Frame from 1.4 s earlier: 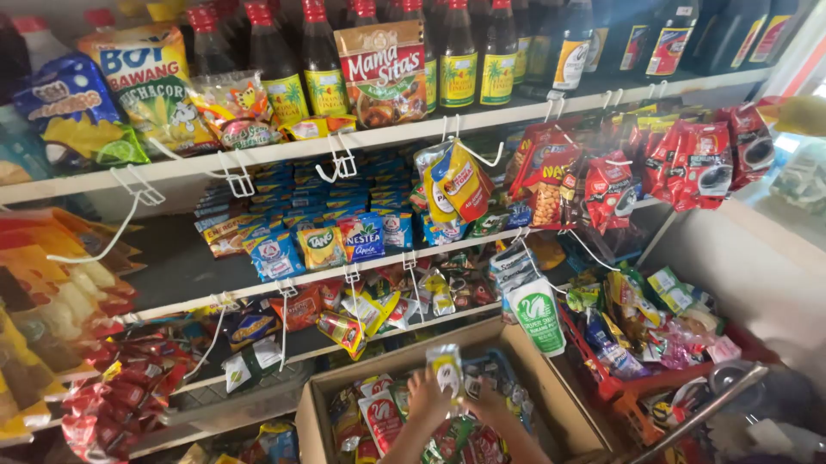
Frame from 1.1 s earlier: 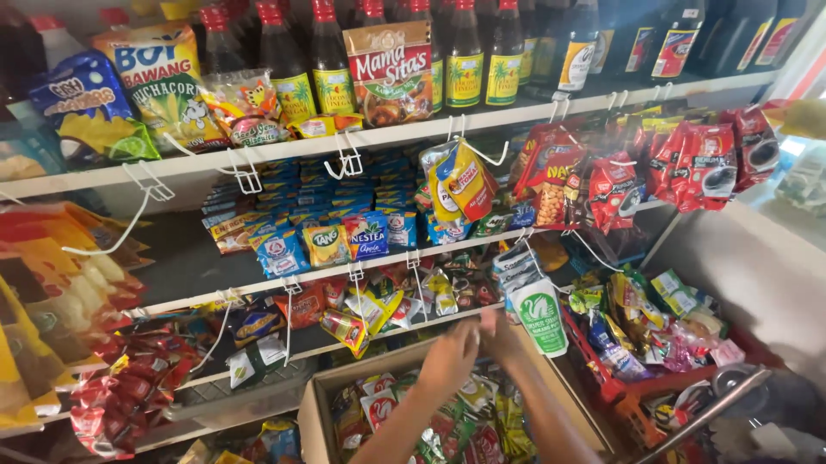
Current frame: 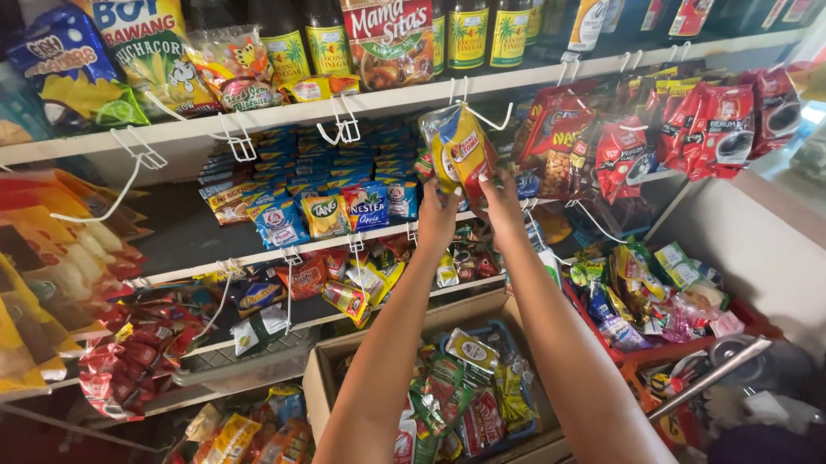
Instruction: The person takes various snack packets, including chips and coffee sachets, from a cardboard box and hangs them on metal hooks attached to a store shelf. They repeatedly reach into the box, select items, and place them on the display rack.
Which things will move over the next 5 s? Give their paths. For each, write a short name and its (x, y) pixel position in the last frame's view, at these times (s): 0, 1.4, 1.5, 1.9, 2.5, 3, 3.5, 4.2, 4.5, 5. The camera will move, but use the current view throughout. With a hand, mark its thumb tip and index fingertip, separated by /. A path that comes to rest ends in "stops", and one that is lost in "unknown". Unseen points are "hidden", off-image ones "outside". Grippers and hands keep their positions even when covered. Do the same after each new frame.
Mang Tomas sauce pouch: (466, 152) (487, 165) (499, 173) (515, 183) (468, 267) (456, 354) (484, 374) stops
yellow Patis fish sauce pouch: (440, 148) (440, 148) (440, 148) (440, 148) (440, 148) (440, 148) (440, 148) (456, 150) (449, 147) (475, 167)
left hand: (458, 193)/(437, 176) (496, 208)/(476, 183) (506, 214)/(487, 188) (524, 228)/(502, 193) (466, 292)/(454, 282) (442, 347)/(420, 325) (446, 231)/(429, 206) (460, 194)/(432, 175) (452, 188)/(441, 180) (485, 209)/(471, 202)
right hand: (483, 177)/(491, 167) (518, 203)/(524, 191) (530, 210)/(535, 197) (554, 223)/(566, 201) (470, 295)/(470, 297) (460, 359)/(473, 340) (508, 225)/(512, 210) (488, 185)/(494, 172) (468, 186)/(469, 176) (506, 205)/(499, 195)

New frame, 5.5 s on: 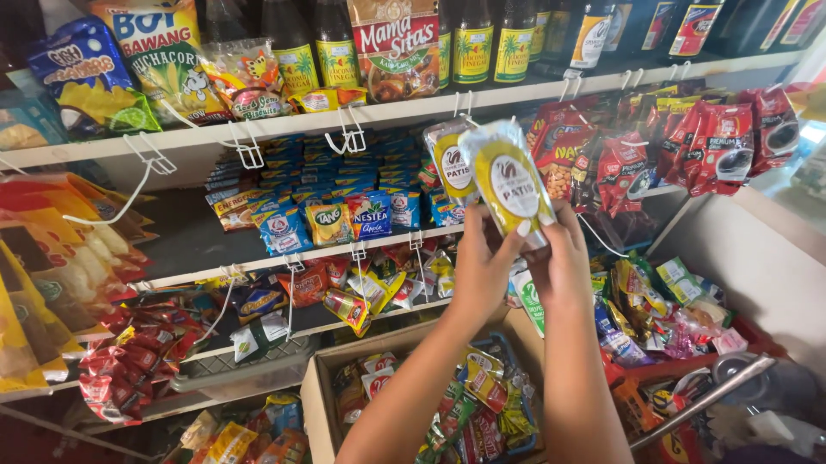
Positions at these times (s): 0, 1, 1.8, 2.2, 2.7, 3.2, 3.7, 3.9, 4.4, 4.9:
yellow Patis fish sauce pouch: (508, 184) (460, 388) (444, 381) (444, 381) (444, 381) (444, 381) (444, 381) (444, 381) hidden hidden
yellow Patis fish sauce pouch: (452, 162) (452, 162) (444, 158) (448, 166) (456, 184) (453, 167) (460, 181) (471, 163) (449, 313) (438, 377)
left hand: (522, 229)/(503, 214) (448, 372)/(435, 364) (450, 203)/(432, 187) (467, 206)/(456, 197) (496, 244)/(478, 224) (498, 223)/(478, 203) (502, 213)/(489, 200) (505, 203)/(488, 183) (466, 336)/(451, 315) (453, 354)/(450, 350)
right hand: (549, 217)/(540, 208) (465, 375)/(465, 371) (482, 208)/(488, 192) (481, 208)/(479, 203) (512, 244)/(513, 227) (515, 221)/(515, 205) (532, 216)/(531, 208) (534, 205)/(537, 192) (480, 350)/(467, 323) (467, 350)/(467, 346)

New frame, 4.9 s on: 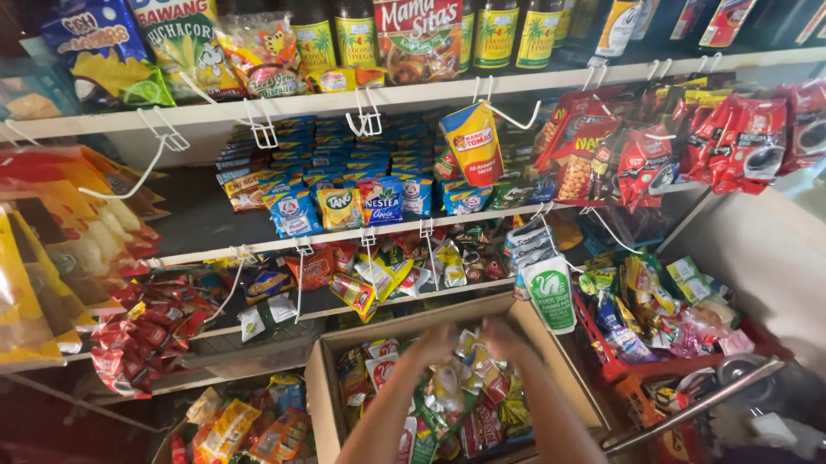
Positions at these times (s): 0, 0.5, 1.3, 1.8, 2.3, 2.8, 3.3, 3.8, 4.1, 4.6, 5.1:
Mang Tomas sauce pouch: (474, 144) (474, 144) (485, 146) (523, 167) (533, 155) (507, 221) (450, 365) hidden hidden hidden hidden
yellow Patis fish sauce pouch: hidden hidden (463, 134) (463, 134) (463, 134) (463, 134) (463, 134) (463, 134) (453, 132) (484, 127) (479, 136)
left hand: (462, 343)/(458, 339) (470, 189)/(470, 170) (496, 186)/(480, 171) (529, 209)/(510, 188) (535, 199)/(517, 176) (517, 262)/(498, 241) (456, 373)/(446, 367) (465, 211)/(461, 195) (456, 184)/(437, 160) (482, 184)/(471, 172) (475, 180)/(457, 169)
right hand: (475, 339)/(475, 335) (487, 170)/(516, 149) (514, 184)/(511, 185) (554, 201)/(548, 201) (565, 186)/(556, 183) (527, 264)/(528, 246) (463, 384)/(455, 377) (489, 192)/(505, 167) (467, 174)/(491, 145) (495, 170)/(497, 157) (486, 183)/(491, 162)

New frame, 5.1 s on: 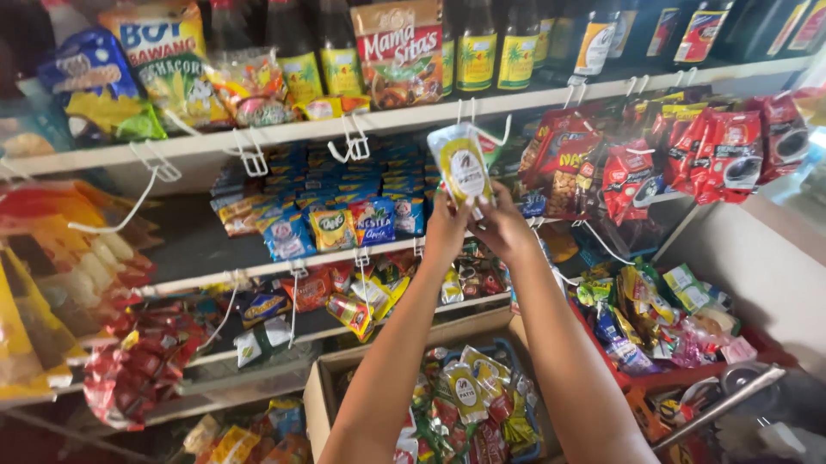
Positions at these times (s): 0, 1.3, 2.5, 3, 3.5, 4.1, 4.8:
yellow Patis fish sauce pouch: (462, 168) (468, 181) (484, 198) (480, 191) (471, 187) (464, 383) (483, 437)
green Del Monte tomato sauce pouch: (434, 181) (434, 181) (434, 181) (434, 181) (434, 181) (434, 181) (461, 166)
left hand: (469, 203)/(451, 193) (472, 209)/(461, 199) (503, 220)/(492, 201) (498, 215)/(492, 204) (499, 214)/(487, 187) (467, 397)/(456, 388) (447, 198)/(414, 172)
right hand: (480, 205)/(485, 185) (490, 214)/(496, 197) (531, 225)/(536, 209) (516, 214)/(528, 193) (529, 212)/(530, 192) (477, 433)/(464, 412) (480, 186)/(497, 167)

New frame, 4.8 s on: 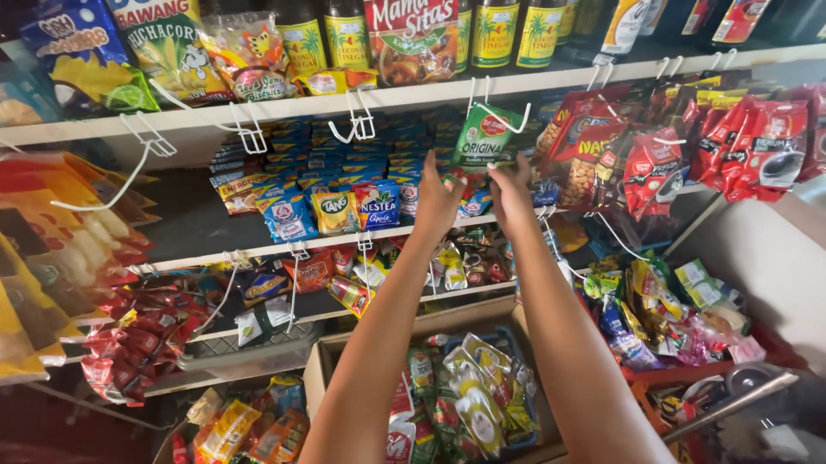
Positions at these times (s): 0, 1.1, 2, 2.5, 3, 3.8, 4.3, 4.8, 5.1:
green Del Monte tomato sauce pouch: (484, 147) (498, 150) (508, 176) (507, 178) (461, 390) (441, 366) stops
red Great Taste coffee sachet: (654, 173) (654, 173) (654, 173) (654, 173) (654, 173) (654, 173) (654, 173) (722, 166) (742, 168)
left hand: (461, 181)/(428, 152) (482, 179)/(462, 159) (501, 217)/(485, 181) (498, 224)/(489, 200) (473, 399)/(470, 378) (487, 349)/(484, 333) (595, 244)/(596, 213) (651, 211)/(638, 176) (668, 211)/(650, 186)
right hand: (496, 169)/(514, 149) (497, 165)/(506, 156) (513, 208)/(526, 176) (513, 221)/(530, 187) (479, 404)/(470, 407) (579, 350)/(580, 344) (672, 237)/(692, 216) (680, 214)/(685, 194) (712, 212)/(703, 198)

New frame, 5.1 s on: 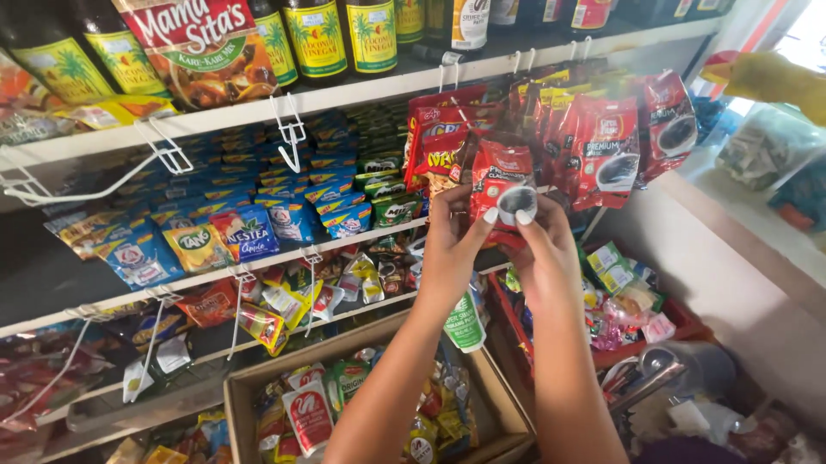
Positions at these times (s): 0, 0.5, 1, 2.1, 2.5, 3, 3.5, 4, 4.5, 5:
red Great Taste coffee sachet: (503, 188) (502, 218) (434, 370) (422, 407) stops
brown Great Taste granules sachet: hidden (481, 166) (481, 166) (479, 172) (492, 184) (492, 214) (413, 333) hidden hidden hidden
red Nagaraya nut packet: (447, 170) (447, 170) (447, 170) (447, 170) (447, 170) (447, 170) (447, 170) (447, 170) (464, 167) (497, 190)
left hand: (489, 217)/(472, 188) (490, 249)/(467, 206) (424, 370)/(407, 354) (458, 210)/(436, 177) (468, 225)/(443, 186) (478, 257)/(448, 206) (401, 349)/(389, 338) (401, 290)/(397, 272) (442, 200)/(414, 181) (478, 228)/(455, 208)
right hand: (528, 215)/(525, 197) (509, 253)/(523, 212) (437, 385)/(446, 357) (492, 208)/(500, 187) (507, 225)/(509, 203) (520, 254)/(533, 215) (423, 348)/(427, 336) (453, 285)/(444, 274) (490, 205)/(505, 182) (529, 224)/(527, 210)

